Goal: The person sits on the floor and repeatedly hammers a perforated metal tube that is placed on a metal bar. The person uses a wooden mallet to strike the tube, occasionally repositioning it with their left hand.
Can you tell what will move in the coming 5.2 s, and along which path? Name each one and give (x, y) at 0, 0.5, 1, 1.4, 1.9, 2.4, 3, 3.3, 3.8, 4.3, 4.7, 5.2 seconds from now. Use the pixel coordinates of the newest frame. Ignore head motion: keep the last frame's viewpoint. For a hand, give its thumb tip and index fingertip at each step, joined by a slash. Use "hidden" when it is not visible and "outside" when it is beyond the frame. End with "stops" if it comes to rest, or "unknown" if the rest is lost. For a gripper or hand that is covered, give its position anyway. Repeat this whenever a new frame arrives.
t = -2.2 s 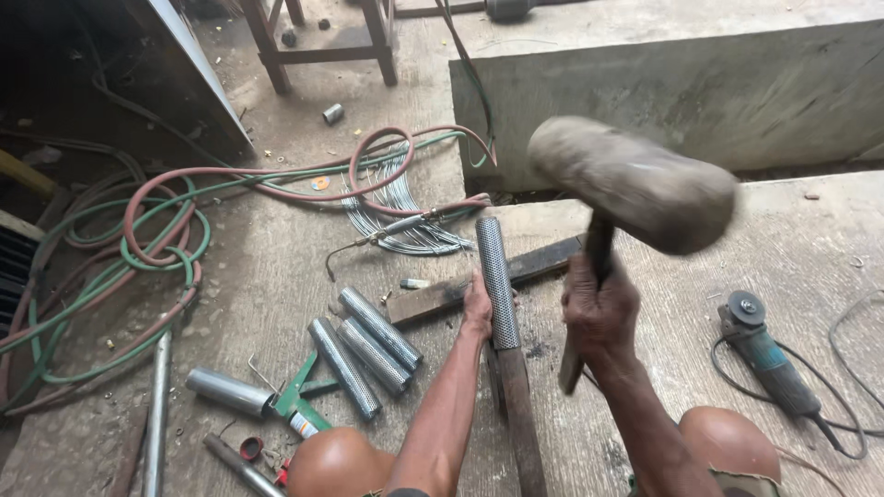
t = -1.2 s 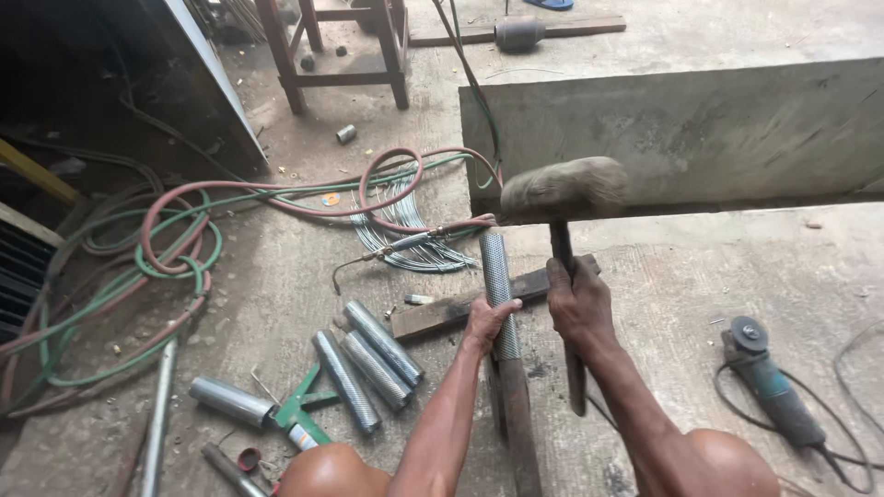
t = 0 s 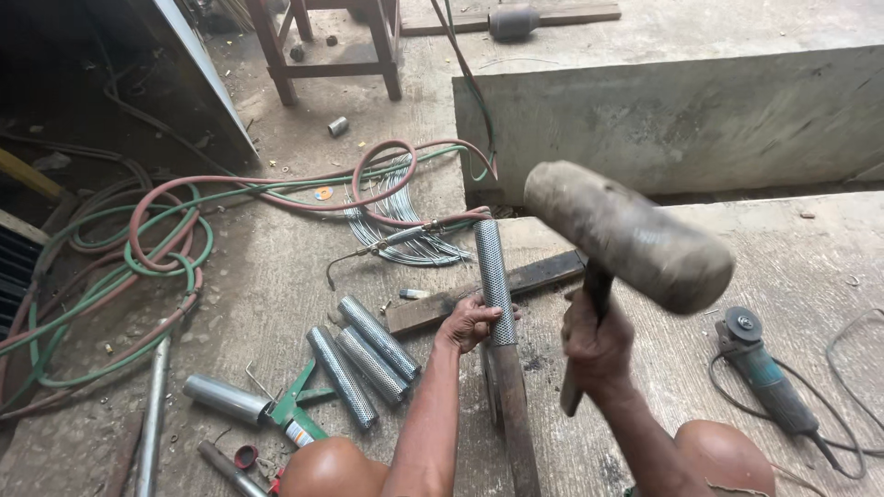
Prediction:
wooden mallet: (622, 244) (533, 262) (554, 299) (634, 318) (611, 334) (610, 325) (567, 324) (583, 303) (572, 297) (554, 299) (544, 308) (631, 301)
short perforated metal tube: (496, 282) (493, 282) (491, 268) (496, 277) (493, 272) (495, 266) (493, 272) (492, 268) (492, 262) (490, 262) (491, 260) (492, 268)
left hand: (508, 312)/(503, 299) (509, 308)/(500, 304) (493, 293)/(488, 302) (488, 296)/(498, 294) (508, 295)/(497, 292) (483, 279)/(503, 282) (501, 281)/(498, 284) (486, 282)/(503, 284) (501, 284)/(493, 290) (496, 288)/(498, 285) (490, 277)/(494, 274) (496, 295)/(499, 291)
right hand: (576, 294)/(563, 304) (531, 315)/(532, 330) (556, 359)/(547, 364) (580, 367)/(578, 351) (569, 381)/(568, 403) (570, 375)/(574, 394) (554, 380)/(554, 397) (562, 370)/(561, 375) (556, 369)/(553, 374) (549, 368)/(549, 380) (544, 373)/(541, 386) (580, 363)/(571, 361)

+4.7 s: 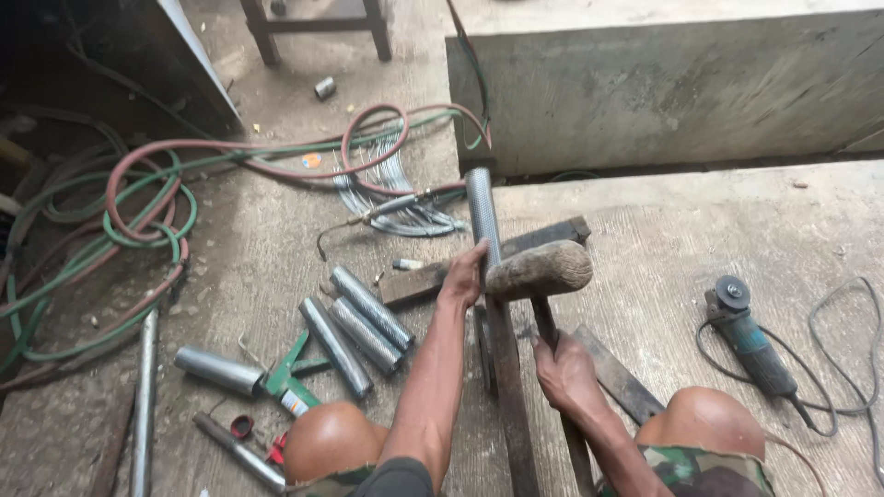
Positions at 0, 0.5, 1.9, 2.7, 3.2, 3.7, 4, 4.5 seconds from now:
wooden mallet: (539, 277) (628, 270) (535, 222) (565, 161) (578, 186) (578, 229) (541, 269) (530, 263)
short perforated metal tube: (485, 231) (486, 239) (486, 248) (486, 251) (488, 238) (482, 230) (482, 236) (485, 227)
left hand: (484, 247)/(487, 245) (490, 266)/(492, 262) (484, 273)/(492, 264) (490, 283)/(493, 273) (488, 264)/(491, 265) (487, 258)/(491, 261) (475, 261)/(489, 258) (476, 265)/(489, 260)
right hand: (538, 342)/(534, 355) (575, 332)/(566, 330) (533, 276)/(538, 285) (533, 222)/(533, 240) (546, 255)/(543, 275) (550, 294)/(544, 310) (535, 321)/(535, 344) (521, 332)/(529, 343)

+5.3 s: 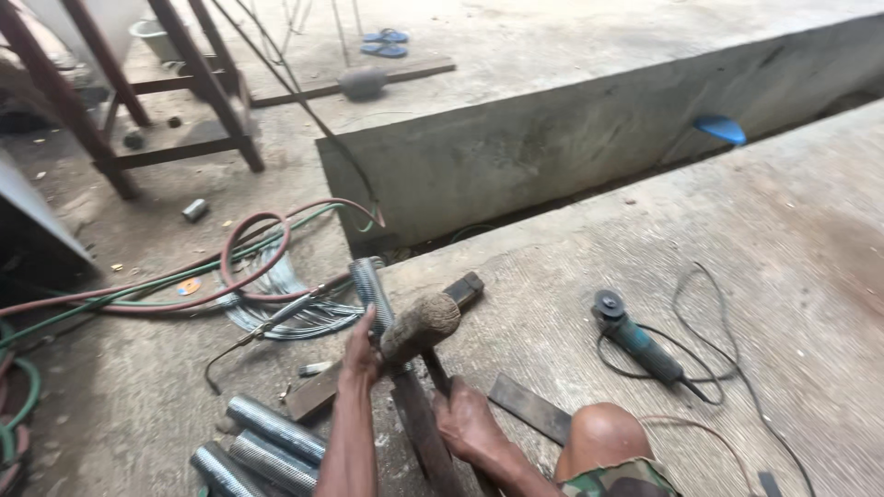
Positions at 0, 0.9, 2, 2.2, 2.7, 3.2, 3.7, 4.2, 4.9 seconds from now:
wooden mallet: (421, 334) (474, 293) (430, 337) (443, 313) (444, 327) (527, 296) (496, 303) (506, 301) (482, 308)
short perforated metal tube: (377, 308) (389, 314) (385, 308) (388, 313) (386, 312) (312, 220) (317, 239) (299, 242) (361, 257)
left hand: (379, 305)/(388, 310) (379, 311)/(382, 308) (383, 315)/(382, 321) (376, 319)/(386, 321) (401, 318)/(376, 328) (315, 207)/(309, 228) (296, 221)/(312, 223) (333, 246)/(290, 244) (377, 268)/(359, 266)
right hand: (436, 388)/(442, 393) (473, 360)/(473, 371) (444, 401)/(453, 397) (449, 383)/(454, 385) (457, 388)/(459, 389) (508, 350)/(504, 364) (482, 357)/(478, 370) (491, 356)/(487, 369) (474, 366)/(472, 382)

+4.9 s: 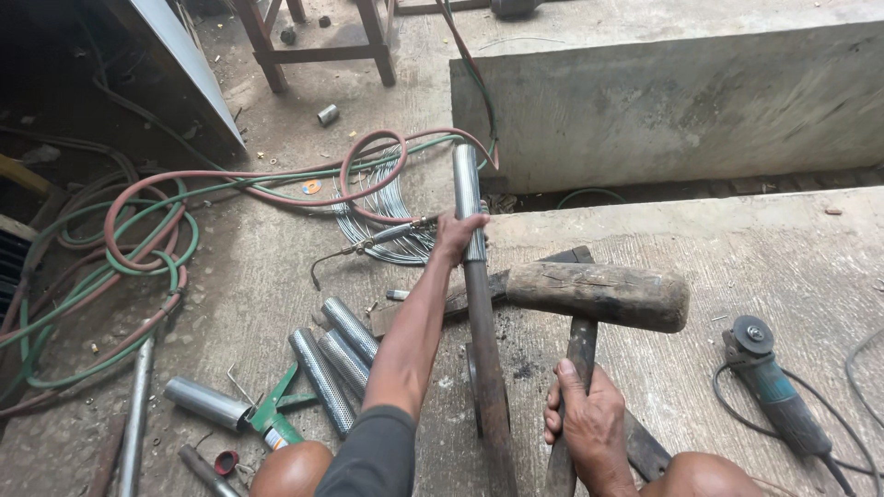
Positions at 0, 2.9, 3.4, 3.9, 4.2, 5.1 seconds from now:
wooden mallet: (594, 301) hidden hidden (623, 276) (669, 299) (654, 305)
short perforated metal tube: (470, 202) (302, 389) stops
long perforated metal tube: hidden outside outside (187, 306) (273, 195) (442, 140)
left hand: (484, 220)/(466, 212) outside outside (167, 280)/(171, 289) (321, 193)/(290, 207) (465, 158)/(433, 155)

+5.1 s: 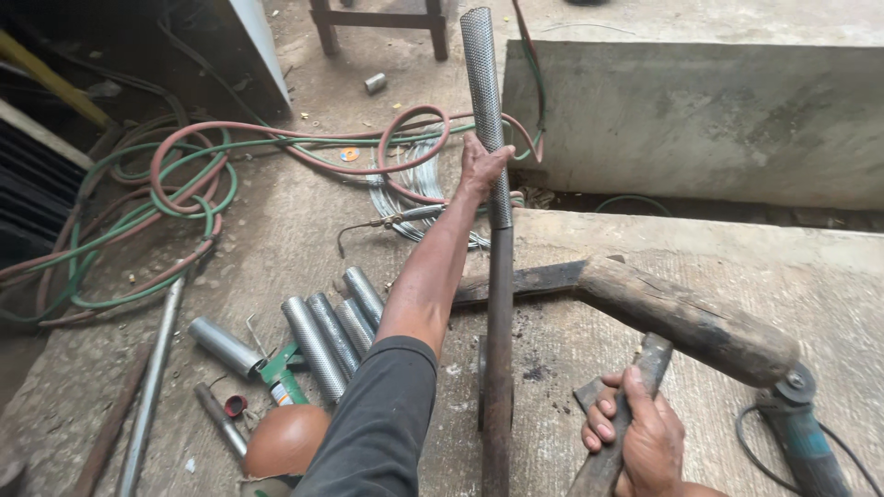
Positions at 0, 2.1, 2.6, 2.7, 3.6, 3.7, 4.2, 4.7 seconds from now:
wooden mallet: (684, 324) hidden (738, 334) (753, 340) (714, 334) (714, 326) (713, 297) (631, 236)
long perforated metal tube: (488, 120) outside stops
short perforated metal tube: hidden outside (422, 173) (467, 164) (513, 175) (514, 183) (515, 201) (515, 201)
left hand: (508, 142)/(476, 135) outside (449, 190)/(430, 178) (491, 182)/(464, 166) (533, 204)/(527, 192) (530, 207)/(534, 200) (532, 177)/(516, 189) (519, 176)/(524, 203)

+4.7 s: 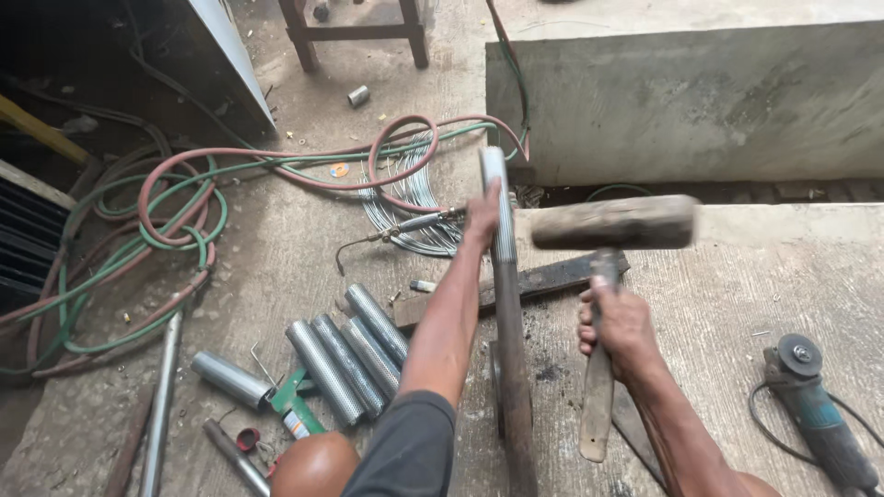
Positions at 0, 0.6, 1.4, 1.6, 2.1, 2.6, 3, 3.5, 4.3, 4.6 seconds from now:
wooden mallet: (612, 231) (653, 242) (569, 280) (622, 250) (668, 169) (723, 189) (628, 157) (568, 161) (542, 276) (668, 263)
short perforated metal tube: (499, 204) (503, 231) (503, 226) (508, 228) (503, 232) (509, 236) (506, 238) (509, 237) (505, 230) (507, 238)
left hand: (500, 180)/(507, 205) (496, 203)/(510, 228) (498, 241)/(508, 237) (504, 254)/(507, 244) (516, 280)/(511, 268) (528, 283)/(510, 279) (528, 286)/(508, 280) (500, 269)/(511, 276) (483, 260)/(509, 272) (503, 264)/(512, 266)
right hand: (605, 276)/(587, 298) (610, 306)/(596, 324) (558, 340)/(560, 352) (585, 321)/(578, 351) (578, 254)/(579, 267) (605, 253)/(600, 265) (581, 241)/(581, 261) (556, 248)/(565, 266) (554, 341)/(557, 349) (595, 332)/(583, 337)

